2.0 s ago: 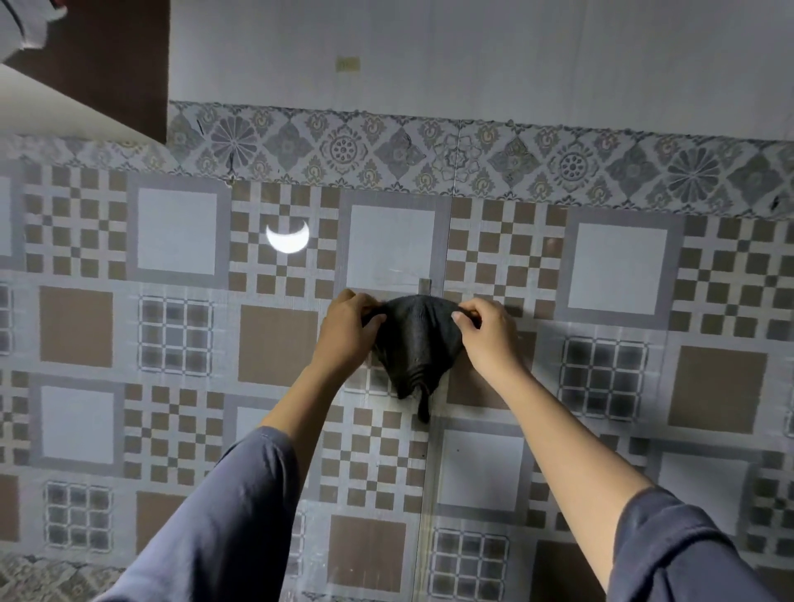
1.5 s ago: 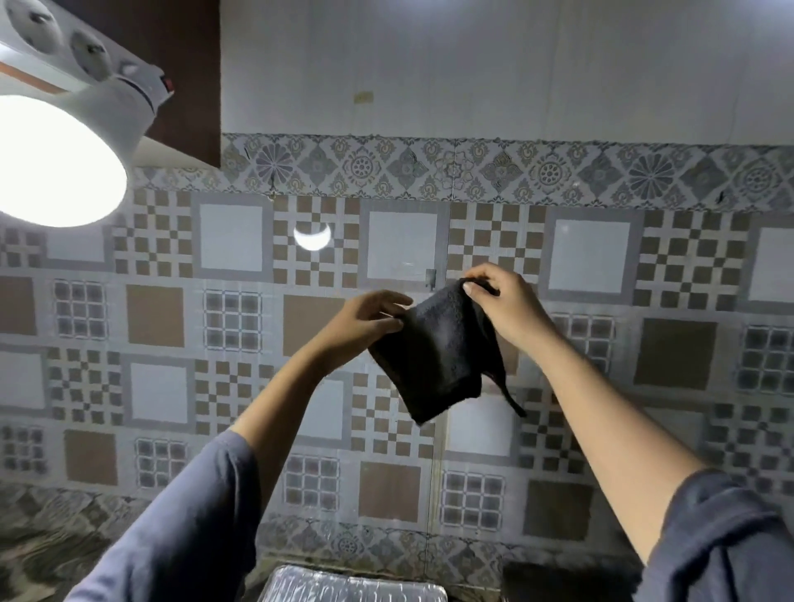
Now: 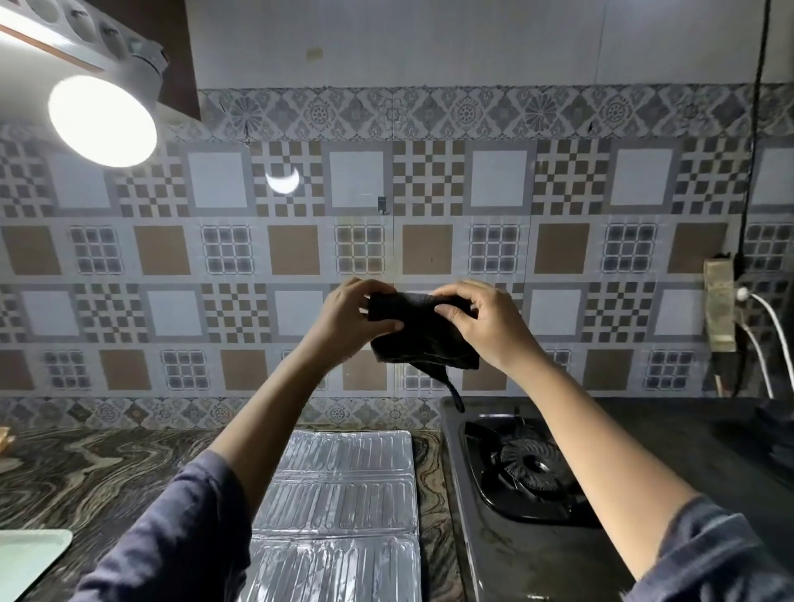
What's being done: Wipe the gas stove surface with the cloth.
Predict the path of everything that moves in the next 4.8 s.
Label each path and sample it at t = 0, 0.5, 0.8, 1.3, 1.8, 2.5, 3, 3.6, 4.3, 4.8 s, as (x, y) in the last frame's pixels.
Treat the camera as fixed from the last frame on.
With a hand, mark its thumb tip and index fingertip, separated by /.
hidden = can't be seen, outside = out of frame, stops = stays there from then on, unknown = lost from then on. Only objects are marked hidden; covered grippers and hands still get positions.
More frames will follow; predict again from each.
dark grey cloth: (423, 331) (468, 343) (521, 355) (581, 350) (520, 337) (456, 401) (447, 409) (494, 402) (580, 406) (654, 406)
left hand: (400, 324)/(394, 290) (445, 320)/(447, 310) (508, 326)/(509, 323) (583, 356)/(586, 335) (520, 353)/(519, 330) (455, 426)/(450, 410) (453, 425)/(445, 412) (458, 412)/(446, 400) (522, 398)/(513, 399) (580, 401)/(571, 399)
right hand: (438, 305)/(431, 294) (489, 312)/(483, 297) (549, 331)/(546, 316) (595, 326)/(587, 313) (535, 319)/(529, 313) (452, 400)/(440, 390) (438, 401)/(430, 393) (482, 400)/(471, 395) (569, 397)/(556, 391) (640, 394)/(630, 391)

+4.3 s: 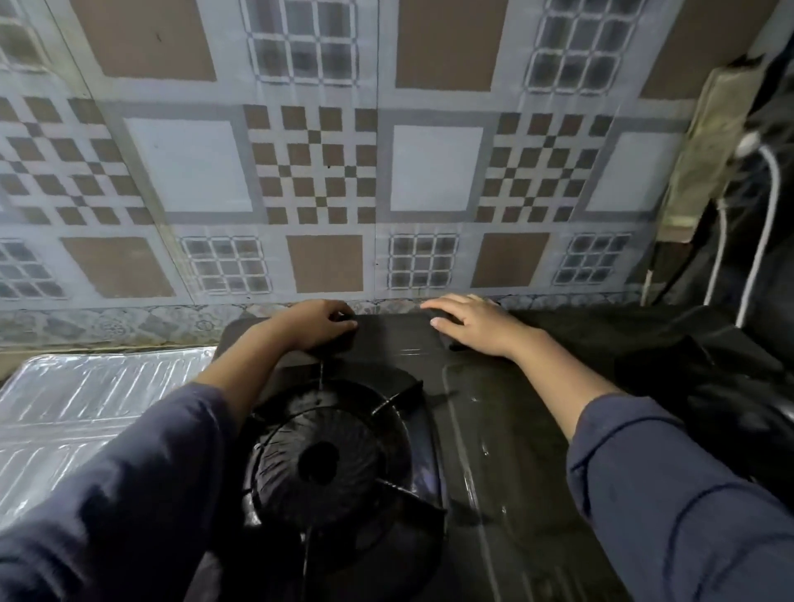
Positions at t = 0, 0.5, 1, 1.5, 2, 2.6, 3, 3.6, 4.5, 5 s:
dark grey cloth: (449, 326) (555, 322) (614, 312) (644, 310) (614, 315) (568, 339) (553, 353) (430, 332) (528, 357) (576, 372)
left hand: (358, 322)/(353, 317) (447, 322)/(441, 314) (517, 320)/(510, 308) (525, 326)/(519, 306) (476, 331)/(470, 303) (448, 334)/(445, 305) (419, 337)/(419, 308) (367, 336)/(369, 308) (436, 340)/(431, 310) (492, 365)/(493, 333)
right hand: (431, 319)/(420, 304) (537, 310)/(528, 299) (599, 296)/(600, 293) (612, 300)/(642, 292) (579, 316)/(622, 305) (552, 337)/(589, 327) (529, 355)/(566, 342) (409, 346)/(408, 317) (523, 370)/(512, 345) (554, 377)/(563, 351)

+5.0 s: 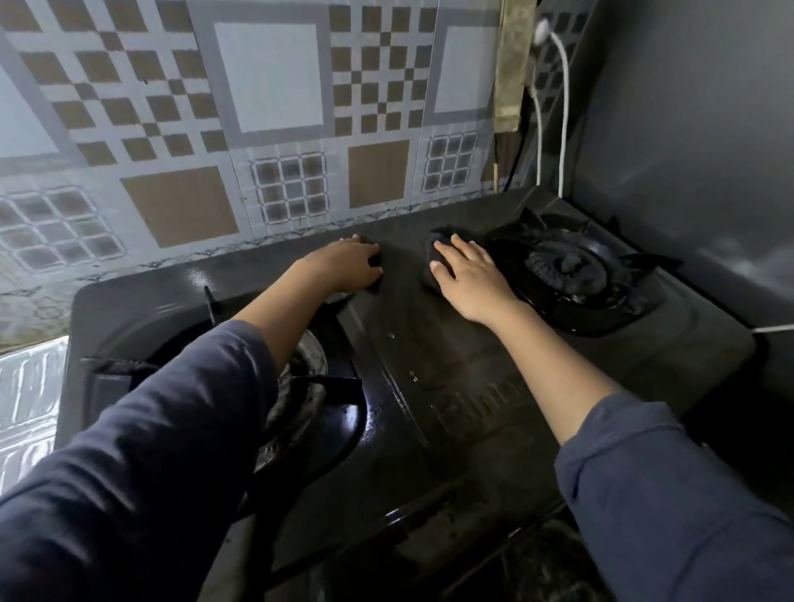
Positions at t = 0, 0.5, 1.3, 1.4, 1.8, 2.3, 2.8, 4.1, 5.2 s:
dark grey cloth: (449, 253) (409, 303) (439, 281) (437, 273) (466, 275) (477, 303) (412, 353) (491, 300) (701, 332)
left hand: (380, 265)/(376, 239) (358, 280)/(352, 251) (391, 292)/(373, 261) (390, 293)/(374, 262) (393, 303)/(377, 268) (374, 323)/(370, 284) (371, 321)/(371, 283) (413, 330)/(395, 314) (489, 329)/(462, 322)
right hand: (432, 261)/(437, 240) (387, 331)/(376, 298) (417, 298)/(418, 265) (418, 292)/(416, 257) (454, 287)/(455, 256) (449, 307)/(458, 277) (397, 373)/(389, 329) (482, 315)/(475, 281) (699, 336)/(681, 314)

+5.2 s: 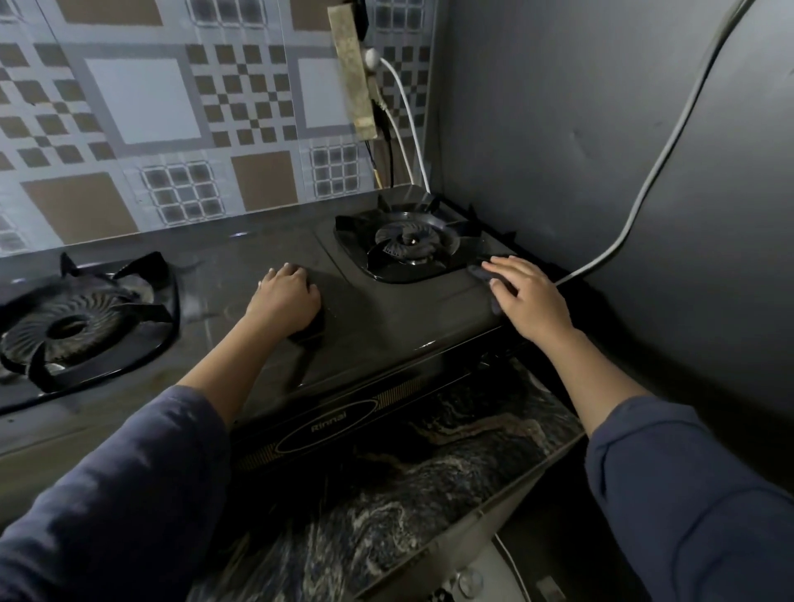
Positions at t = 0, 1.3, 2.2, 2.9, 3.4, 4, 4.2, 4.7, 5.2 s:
dark grey cloth: (496, 277) (324, 320) (188, 375) (28, 440) outside outside outside outside outside
left hand: (311, 282)/(300, 283) (221, 430)/(199, 333) (106, 483)/(112, 380) outside outside outside outside outside outside
right hand: (491, 279)/(483, 264) (307, 334)/(308, 303) (165, 398)/(173, 358) outside/(8, 412) outside outside outside outside outside

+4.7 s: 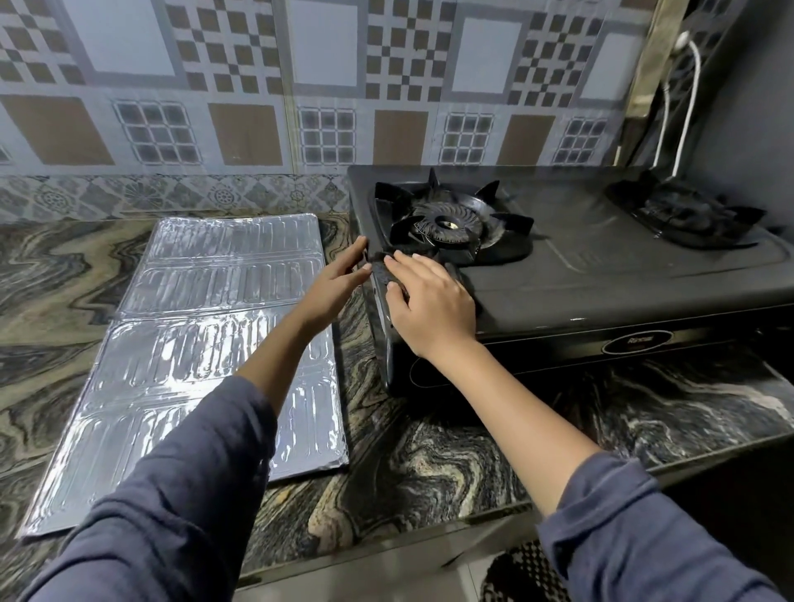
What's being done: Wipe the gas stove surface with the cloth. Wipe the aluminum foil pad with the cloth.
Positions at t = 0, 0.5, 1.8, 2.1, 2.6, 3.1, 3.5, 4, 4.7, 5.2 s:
dark grey cloth: (409, 273) (406, 295) (599, 293) (565, 292) (421, 292) (358, 245) (275, 237) (298, 218) (296, 234) (264, 234)
left hand: (370, 271)/(366, 239) (367, 274)/(365, 244) (408, 311)/(390, 287) (410, 312)/(382, 287) (317, 336)/(310, 305) (174, 346)/(162, 328) (149, 313)/(137, 305) (150, 281)/(133, 269) (149, 281)/(133, 264) (147, 280)/(130, 259)
right hand: (392, 280)/(386, 252) (384, 326)/(374, 291) (585, 300)/(576, 277) (545, 296)/(541, 279) (378, 297)/(394, 263) (330, 258)/(320, 234) (281, 224)/(280, 212) (298, 206)/(305, 197) (284, 227)/(298, 217) (247, 227)/(263, 215)

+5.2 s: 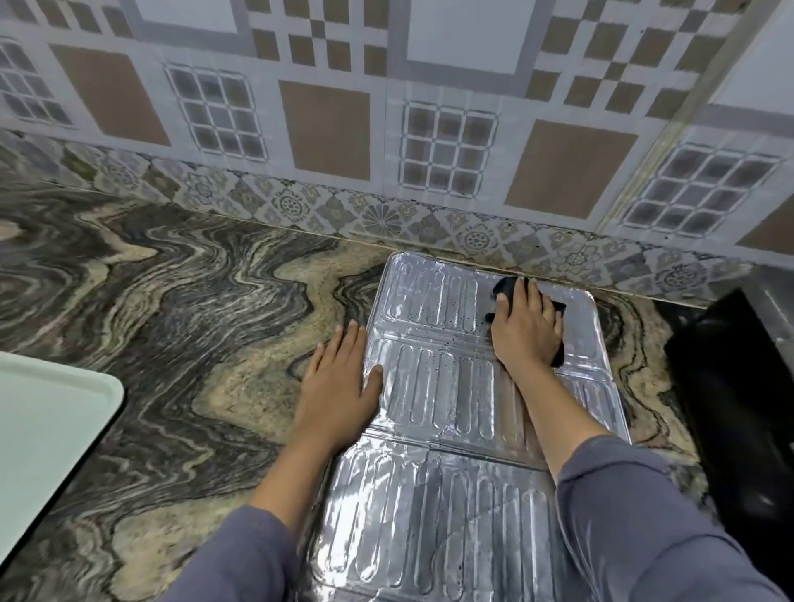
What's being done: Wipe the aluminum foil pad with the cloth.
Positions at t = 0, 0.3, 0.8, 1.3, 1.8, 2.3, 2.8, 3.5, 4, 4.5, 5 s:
dark grey cloth: (521, 308) (487, 301) (432, 285) (397, 289) (496, 308) (567, 358) (493, 360) (434, 352) (439, 378) (590, 407) (595, 411)
left hand: (379, 360)/(362, 318) (378, 361)/(362, 317) (379, 357)/(361, 316) (378, 357)/(363, 316) (378, 359)/(364, 317) (382, 364)/(368, 321) (379, 363)/(367, 321) (360, 401)/(348, 356) (361, 405)/(350, 359) (361, 409)/(350, 360) (349, 485)/(341, 419)
right hand: (503, 295)/(522, 277) (469, 288)/(486, 269) (413, 273)/(424, 252) (379, 289)/(373, 265) (485, 309)/(476, 285) (555, 353)/(566, 328) (471, 352)/(483, 322) (406, 344)/(418, 312) (435, 394)/(417, 356) (578, 408)/(587, 373) (578, 406)/(599, 379)

